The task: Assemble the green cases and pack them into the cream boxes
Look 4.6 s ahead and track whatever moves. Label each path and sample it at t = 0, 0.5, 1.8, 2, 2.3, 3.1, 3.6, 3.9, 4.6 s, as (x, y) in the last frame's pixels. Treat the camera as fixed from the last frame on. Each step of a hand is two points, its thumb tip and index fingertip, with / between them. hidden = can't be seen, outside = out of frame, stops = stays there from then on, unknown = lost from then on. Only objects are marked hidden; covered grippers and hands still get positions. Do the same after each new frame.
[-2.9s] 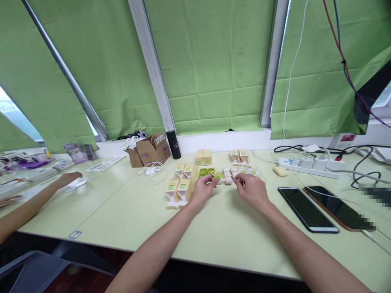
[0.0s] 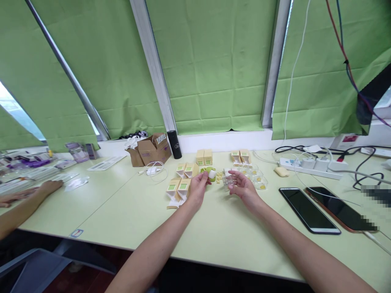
green case insert with white cap: (211, 176) (215, 176) (218, 176) (219, 177) (219, 179) (220, 180) (224, 177) (224, 178) (227, 176)
clear case shell with yellow spot: (229, 181) (224, 184) (222, 187) (222, 187) (222, 187) (223, 186) (225, 182) (225, 182) (230, 180)
left hand: (207, 171)/(211, 176) (213, 173)/(214, 178) (219, 179)/(217, 177) (220, 179)/(218, 176) (221, 180)/(218, 177) (222, 182)/(220, 178) (225, 188)/(219, 175) (225, 188)/(221, 175) (221, 183)/(218, 174)
right hand: (227, 186)/(229, 173) (225, 183)/(225, 176) (224, 187)/(223, 178) (224, 187)/(223, 178) (224, 188)/(223, 177) (224, 188)/(222, 177) (227, 183)/(228, 172) (227, 182)/(227, 174) (233, 177)/(229, 176)

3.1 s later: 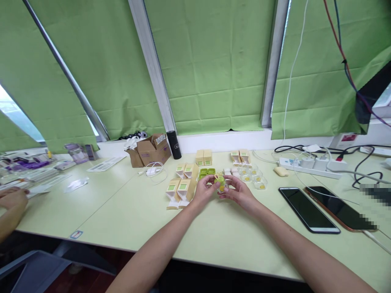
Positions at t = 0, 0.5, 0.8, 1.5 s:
clear case shell with yellow spot: (222, 186) (225, 182) (225, 182) (229, 181)
right hand: (223, 188)/(222, 177) (227, 183)/(227, 172) (227, 182)/(227, 174) (233, 177)/(229, 176)

